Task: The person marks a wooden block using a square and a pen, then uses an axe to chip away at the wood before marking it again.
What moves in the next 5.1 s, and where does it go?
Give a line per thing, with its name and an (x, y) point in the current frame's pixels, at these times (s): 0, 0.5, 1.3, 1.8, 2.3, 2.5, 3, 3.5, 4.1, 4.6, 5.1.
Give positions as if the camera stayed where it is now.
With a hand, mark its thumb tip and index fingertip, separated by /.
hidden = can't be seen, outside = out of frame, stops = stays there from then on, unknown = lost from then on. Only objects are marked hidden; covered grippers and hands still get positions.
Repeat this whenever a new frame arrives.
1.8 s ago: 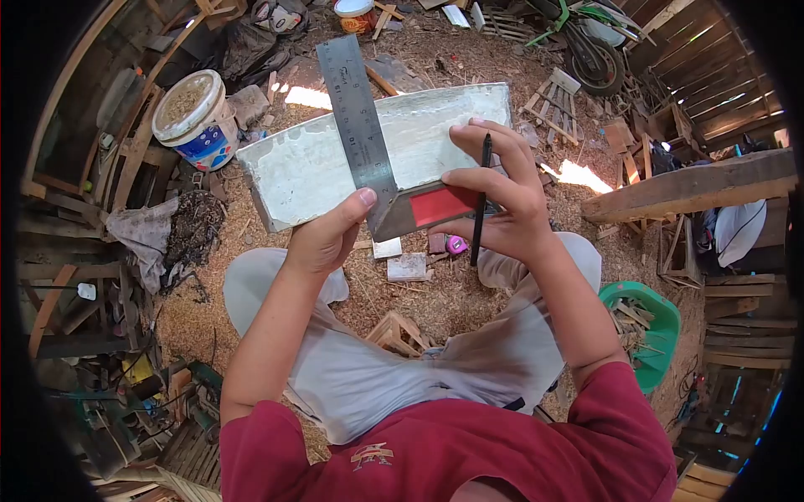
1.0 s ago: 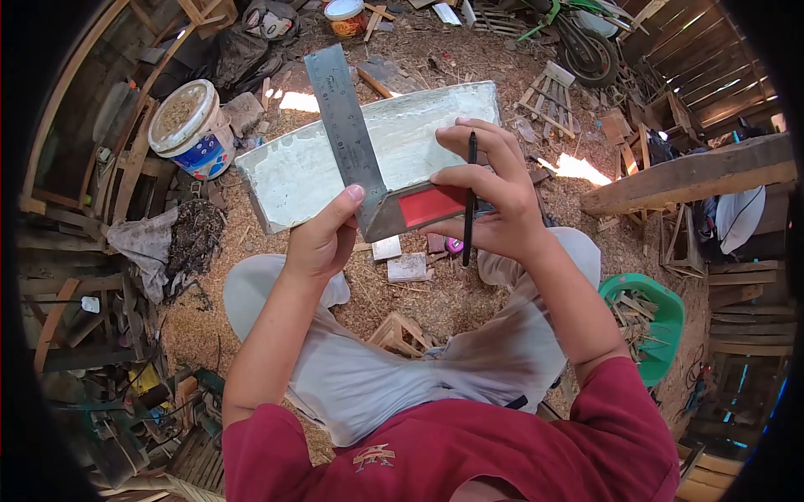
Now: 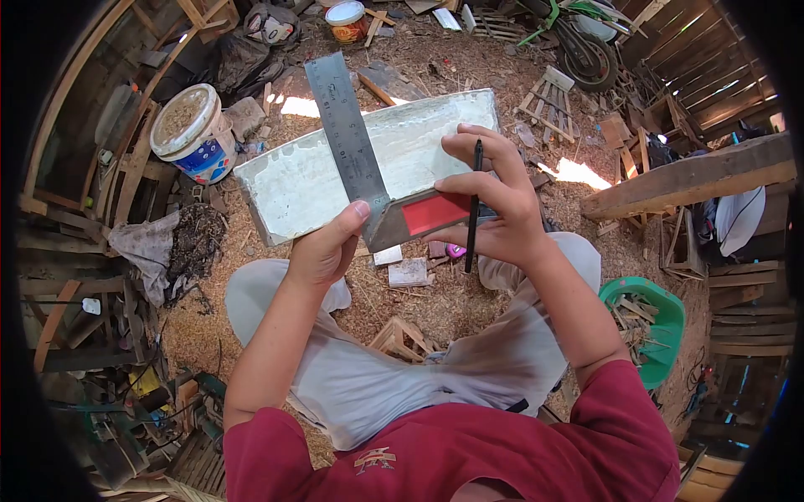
white-painted wooden block: (373, 159) (372, 156) (379, 175) (376, 171) (374, 178) (371, 179) (368, 178) (370, 177) (366, 175) (367, 175) (372, 184)
metal try square with red handle: (362, 176) (358, 170) (369, 187) (367, 183) (364, 189) (363, 191) (361, 190) (360, 189) (357, 187) (357, 187) (361, 196)
black pen: (474, 206) (464, 202) (454, 206) (458, 209) (454, 209) (453, 209) (453, 210) (453, 213) (454, 212) (453, 211) (477, 196)
left hand: (362, 206)/(363, 166) (358, 190)/(361, 162) (366, 192)/(375, 181) (364, 193)/(370, 179) (361, 197)/(370, 186) (361, 199)/(366, 185) (360, 197)/(365, 183) (357, 198)/(364, 184) (354, 195)/(361, 182) (353, 193)/(361, 184) (357, 201)/(367, 191)
right hand: (432, 233)/(442, 185) (428, 230)/(435, 182) (430, 240)/(425, 192) (437, 234)/(426, 192) (435, 233)/(428, 192) (434, 234)/(427, 192) (434, 234)/(426, 192) (434, 237)/(423, 194) (434, 236)/(423, 193) (433, 236)/(421, 192) (437, 194)/(429, 156)

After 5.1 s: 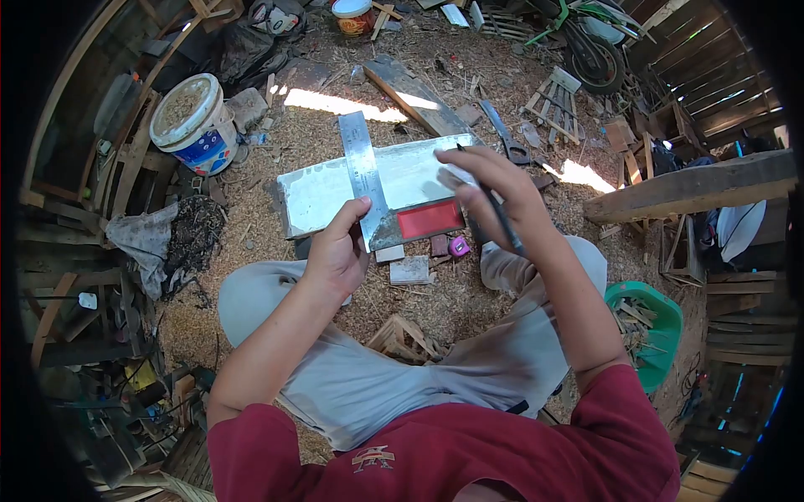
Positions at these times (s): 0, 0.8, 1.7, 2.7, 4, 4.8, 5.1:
white-painted wooden block: (381, 182) (390, 207) (376, 202) (382, 206) (367, 195) (360, 190) (355, 190)
metal try square with red handle: (369, 195) (375, 218) (363, 214) (365, 217) (337, 203) (337, 212) (335, 211)
black pen: (492, 201) (452, 238) (447, 209) (442, 213) (461, 221) (442, 252) (435, 254)
left hand: (366, 200)/(375, 189) (369, 219)/(382, 216) (355, 219)/(368, 208) (356, 232)/(368, 215) (365, 242)/(376, 207) (317, 222)/(353, 204) (325, 224)/(354, 211)
right hand: (452, 197)/(444, 157) (435, 282)/(424, 230) (427, 266)/(416, 182) (420, 275)/(418, 178) (427, 259)/(428, 194) (416, 274)/(407, 242) (411, 274)/(402, 249)

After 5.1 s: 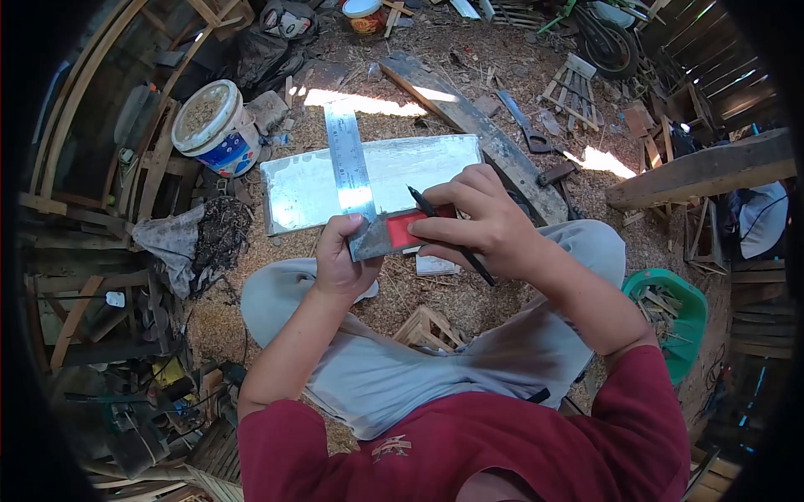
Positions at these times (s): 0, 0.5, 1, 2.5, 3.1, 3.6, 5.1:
white-painted wooden block: (374, 178) (370, 178) (371, 178) (371, 179) (373, 179) (383, 188) (415, 217)
metal try square with red handle: (356, 198) (356, 192) (356, 191) (354, 193) (357, 194) (367, 203) (400, 225)
black pen: (452, 236) (452, 236) (451, 233) (452, 238) (451, 237) (454, 235) (456, 211)
left hand: (347, 212)/(375, 198) (343, 206)/(371, 190) (343, 207)/(373, 187) (341, 214)/(367, 189) (350, 207)/(370, 188) (361, 205)/(382, 192) (393, 229)/(408, 229)

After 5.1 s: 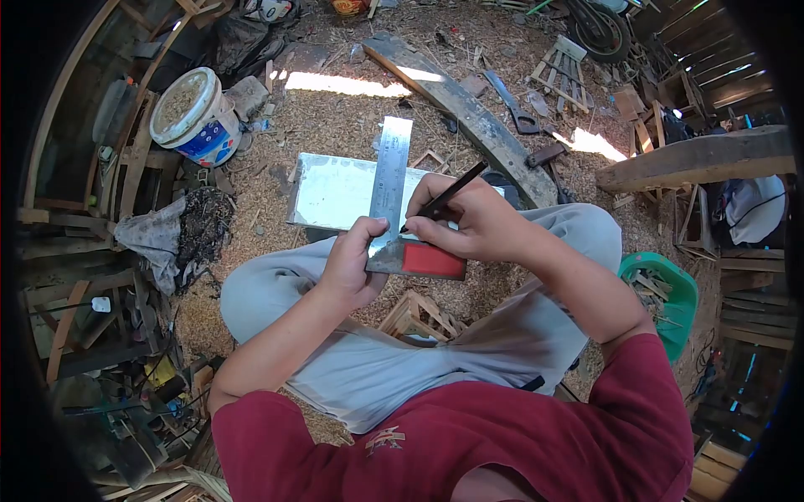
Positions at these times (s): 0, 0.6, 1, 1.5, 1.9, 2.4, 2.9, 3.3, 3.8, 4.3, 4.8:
white-painted wooden block: (402, 202) (403, 204) (401, 202) (405, 203) (406, 205) (404, 203) (406, 204) (403, 202) (410, 211) (400, 200) (416, 211)
metal try square with red handle: (386, 211) (389, 212) (388, 211) (393, 213) (392, 213) (393, 213) (392, 214) (391, 211) (396, 220) (392, 212) (402, 219)
black pen: (446, 196) (453, 170) (447, 199) (458, 197) (474, 166) (459, 182) (474, 176) (458, 210) (482, 129) (458, 216) (484, 121)
left hand: (378, 216)/(395, 215) (378, 222)/(398, 217) (377, 223)/(398, 218) (381, 227)/(403, 222) (382, 223)/(404, 222) (382, 227)/(403, 221) (381, 226)/(404, 219) (379, 221)/(401, 221) (383, 230)/(405, 228) (380, 222)/(401, 220) (390, 229)/(410, 226)
right hand: (411, 231)/(415, 219) (420, 202)/(425, 193) (413, 230)/(417, 220) (421, 221)/(424, 213) (429, 189)/(434, 183) (419, 213)/(426, 205) (433, 198)/(438, 192) (416, 241)/(422, 230) (443, 145)/(449, 142) (416, 241)/(422, 232) (446, 140)/(455, 139)

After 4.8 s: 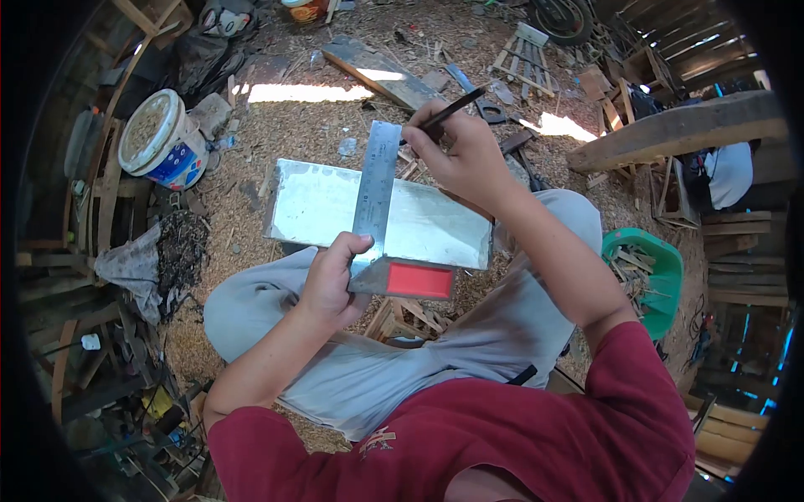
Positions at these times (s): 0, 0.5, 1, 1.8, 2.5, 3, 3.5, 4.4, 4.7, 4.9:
white-painted wooden block: (383, 215) (373, 205) (383, 200) (379, 202) (386, 212) (383, 213) (383, 214) (347, 190) (340, 191) (337, 191)
metal try square with red handle: (371, 225) (366, 215) (376, 211) (371, 213) (373, 220) (369, 220) (368, 220) (338, 206) stops
black pen: (443, 115) (439, 212) (435, 191) (434, 178) (443, 138) (448, 141) (444, 144) (414, 225) (401, 235) (402, 232)
left hand: (359, 235)/(379, 231) (357, 227)/(379, 223) (369, 224)/(389, 222) (362, 224)/(383, 220) (362, 230)/(382, 225) (353, 232)/(370, 230) (353, 233)/(375, 226) (333, 211)/(351, 205) (328, 208)/(342, 203) (316, 198)/(343, 193)
right hand: (406, 140)/(415, 137) (392, 244)/(401, 234) (401, 233)/(404, 222) (392, 217)/(397, 205) (404, 166)/(411, 158) (409, 164)/(413, 158) (403, 171)/(411, 165) (388, 261)/(381, 220) (385, 267)/(367, 222) (387, 261)/(368, 220)

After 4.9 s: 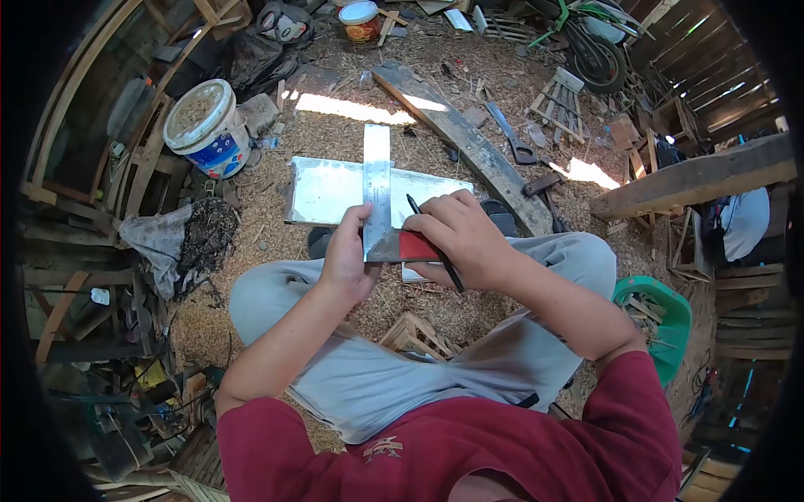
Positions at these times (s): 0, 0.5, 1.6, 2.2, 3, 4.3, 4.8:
white-painted wooden block: (382, 201) (351, 182) (342, 174) (334, 172) (333, 172) (333, 179) (328, 183)
metal try square with red handle: (378, 208) (489, 118) (502, 120) (453, 141) (419, 161) (428, 168) (422, 185)
black pen: (436, 243) (534, 181) (543, 170) (518, 192) (491, 207) (487, 215) (485, 224)
left hand: (363, 203)/(387, 203) (300, 184)/(351, 164) (285, 204)/(321, 162) (255, 199)/(304, 159) (254, 198)/(304, 160) (311, 215)/(328, 172) (352, 206)/(365, 187)
right hand: (418, 268)/(408, 228) (490, 170)/(505, 141) (514, 163)/(511, 140) (490, 217)/(488, 165) (468, 234)/(460, 186) (465, 240)/(457, 190) (464, 247)/(459, 199)

